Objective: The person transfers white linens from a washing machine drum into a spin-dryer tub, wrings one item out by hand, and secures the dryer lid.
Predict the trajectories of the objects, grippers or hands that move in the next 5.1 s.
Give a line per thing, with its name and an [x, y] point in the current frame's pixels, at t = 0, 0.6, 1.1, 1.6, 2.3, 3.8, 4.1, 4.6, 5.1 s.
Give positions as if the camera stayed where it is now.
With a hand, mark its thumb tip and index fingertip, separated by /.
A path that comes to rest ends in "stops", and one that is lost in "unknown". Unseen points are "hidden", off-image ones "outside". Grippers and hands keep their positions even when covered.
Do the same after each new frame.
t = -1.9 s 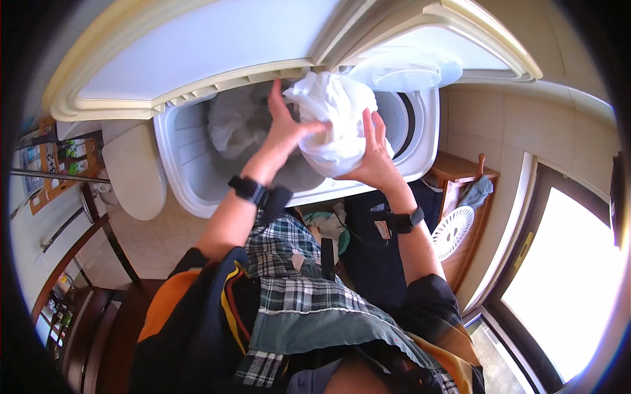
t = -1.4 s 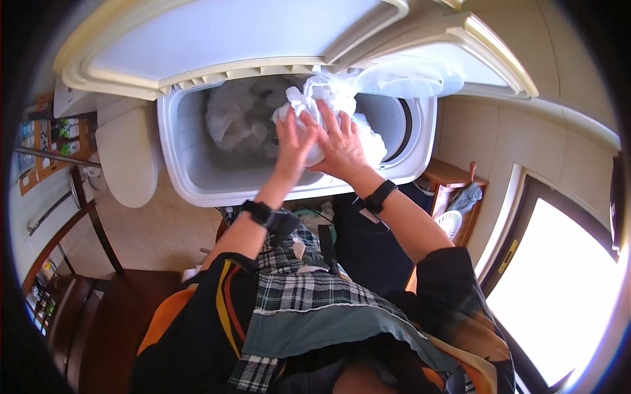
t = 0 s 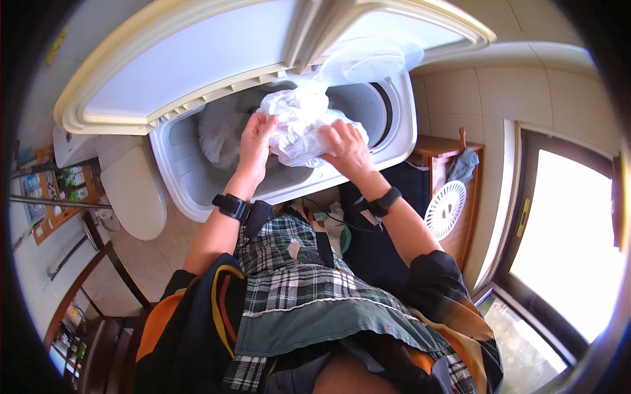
large white linen: [304, 126] [338, 109] [335, 113] [339, 117] stops
white linen: [219, 136] [219, 136] [219, 136] [222, 134] [232, 153] [246, 138] [246, 131] [239, 139] [235, 124]
left hand: [277, 117]/[276, 121] [291, 120]/[291, 113] [237, 142]/[236, 138] [224, 146]/[218, 132] [225, 153]/[230, 138] [249, 147]/[230, 111] [267, 137]/[250, 122] [233, 103]/[244, 116] [204, 138]/[197, 117]
right hand: [323, 153]/[323, 128] [359, 141]/[373, 117] [324, 117]/[331, 111] [360, 121]/[366, 117] [285, 152]/[282, 133] [265, 114]/[242, 115] [259, 112]/[242, 115] [252, 117]/[246, 120] [288, 131]/[292, 100]

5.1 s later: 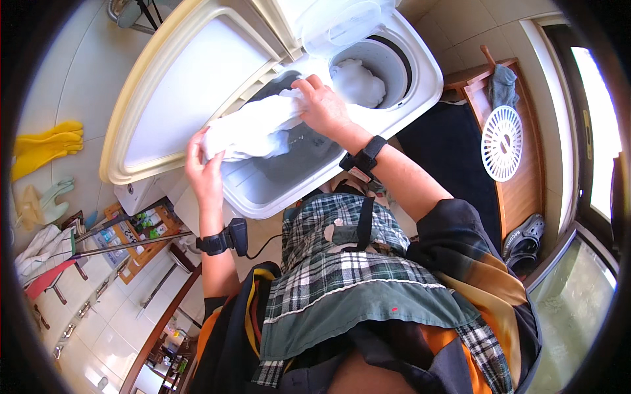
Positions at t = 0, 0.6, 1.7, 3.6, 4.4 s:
white linen: [252, 128] [241, 99] [356, 75] stops
white linen: hidden hidden [264, 118] [274, 128] [271, 128]
left hand: [227, 150]/[215, 136] [210, 114]/[196, 84] [266, 131]/[245, 114] [256, 129]/[250, 119] [233, 126]/[246, 122]
right hand: [302, 114]/[290, 86] [279, 146]/[283, 90] [365, 117]/[367, 107] [276, 102]/[256, 114] [288, 96]/[274, 103]

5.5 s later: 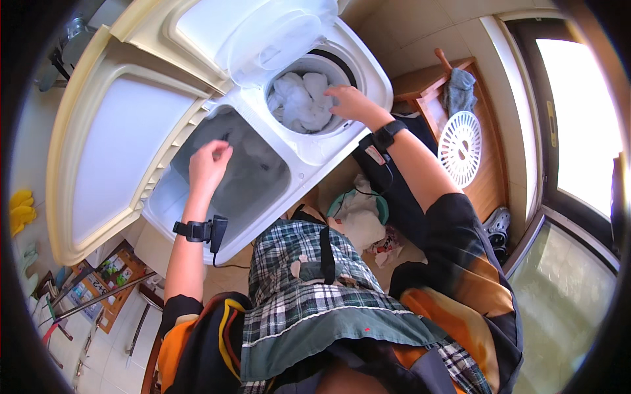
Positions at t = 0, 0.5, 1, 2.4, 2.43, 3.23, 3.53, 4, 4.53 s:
white garment with blue trim: [248, 146] [248, 146] [245, 141] [220, 179] [220, 181] [183, 215] [178, 219] [177, 198] [189, 219]
left hand: [230, 149]/[225, 144] [220, 168]/[218, 167] [239, 149]/[230, 136] [211, 197]/[193, 178] [215, 195]/[197, 174] [137, 215]/[153, 206] [140, 208]/[164, 198] [169, 188]/[169, 178] [165, 201]/[151, 182]
right hand: [334, 110]/[324, 97] [304, 101]/[317, 100] [308, 100]/[303, 92] [212, 162]/[215, 164] [213, 165]/[216, 166] [212, 177]/[210, 169] [177, 187]/[184, 187] [182, 182]/[178, 168] [183, 184]/[176, 177]

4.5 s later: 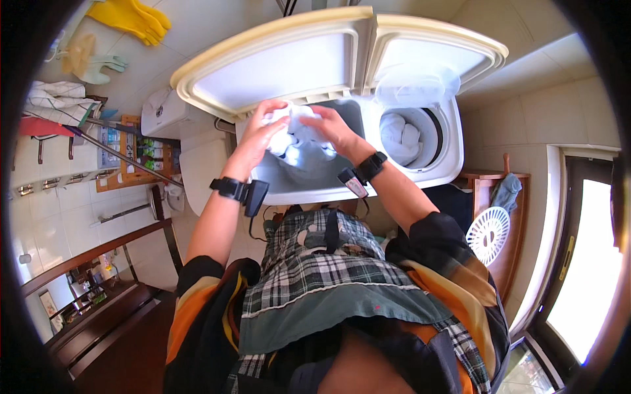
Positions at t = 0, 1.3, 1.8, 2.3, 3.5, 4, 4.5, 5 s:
white garment with blue trim: [298, 141] [309, 137] [290, 138] [281, 140] [321, 145] [333, 140] [328, 150] [363, 130]
left hand: [286, 120]/[283, 103] [309, 123]/[306, 121] [256, 127]/[277, 121] [263, 133]/[265, 129] [292, 163]/[299, 140] [326, 145]/[327, 121] [320, 167]/[322, 162] [354, 153]/[358, 142]
right hand: [302, 122]/[297, 116] [321, 115]/[320, 113] [333, 140]/[286, 130] [306, 110]/[296, 118] [319, 139]/[322, 136] [335, 151]/[334, 148] [348, 150]/[336, 139] [383, 130]/[370, 113]

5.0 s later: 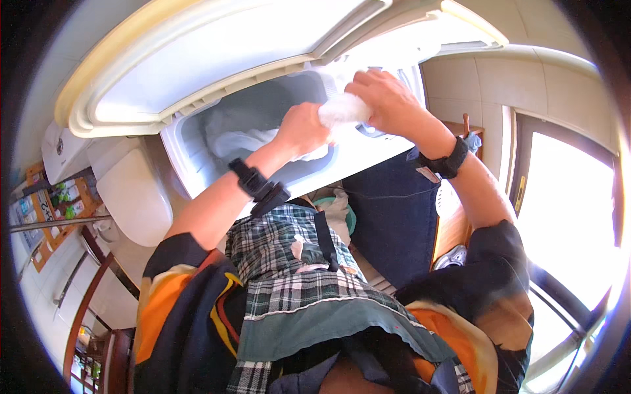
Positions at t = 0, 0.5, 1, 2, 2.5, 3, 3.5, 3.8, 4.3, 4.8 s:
white garment with blue trim: [337, 112] [349, 103] [339, 117] [322, 96] [321, 99] [319, 95] [323, 109] [328, 120] [299, 126] [305, 102]
left hand: [328, 139]/[326, 125] [340, 119]/[329, 99] [315, 110]/[319, 124] [284, 140]/[271, 133] [326, 115]/[327, 115] [326, 102]/[323, 99] [310, 124]/[302, 109] [286, 96]/[308, 119] [293, 171]/[289, 152] [279, 153]/[269, 146]
right hand: [364, 112]/[350, 93] [304, 122]/[307, 103] [366, 117]/[329, 113] [291, 97]/[296, 105] [277, 182]/[269, 131] [260, 149]/[265, 126] [257, 157]/[259, 138] [319, 144]/[298, 126] [303, 99]/[306, 101] [281, 111]/[287, 111]

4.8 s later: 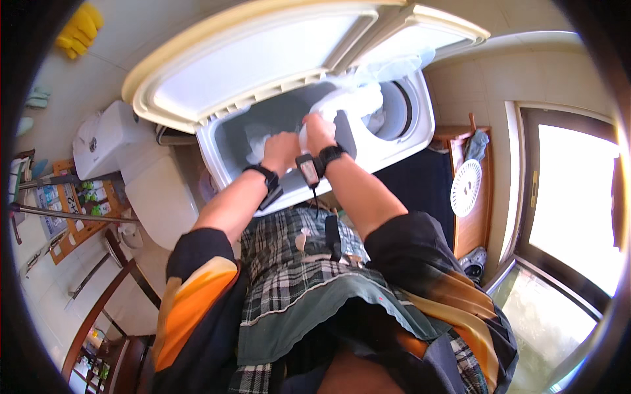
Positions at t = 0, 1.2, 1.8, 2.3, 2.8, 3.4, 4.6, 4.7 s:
white garment with blue trim: [325, 110] [333, 85] [350, 106] [346, 116] [333, 102] [334, 91] [360, 92] [358, 92]
left hand: [304, 155]/[295, 149] [336, 110]/[326, 104] [327, 96]/[340, 111] [338, 162]/[331, 143] [322, 147]/[308, 139] [288, 160]/[284, 144] [361, 95]/[359, 106] [357, 95]/[355, 105]
right hand: [305, 118]/[310, 119] [284, 147]/[285, 131] [327, 139]/[319, 127] [344, 94]/[337, 93] [319, 100]/[321, 101] [374, 81]/[342, 77] [307, 160]/[300, 133] [307, 159]/[300, 133]

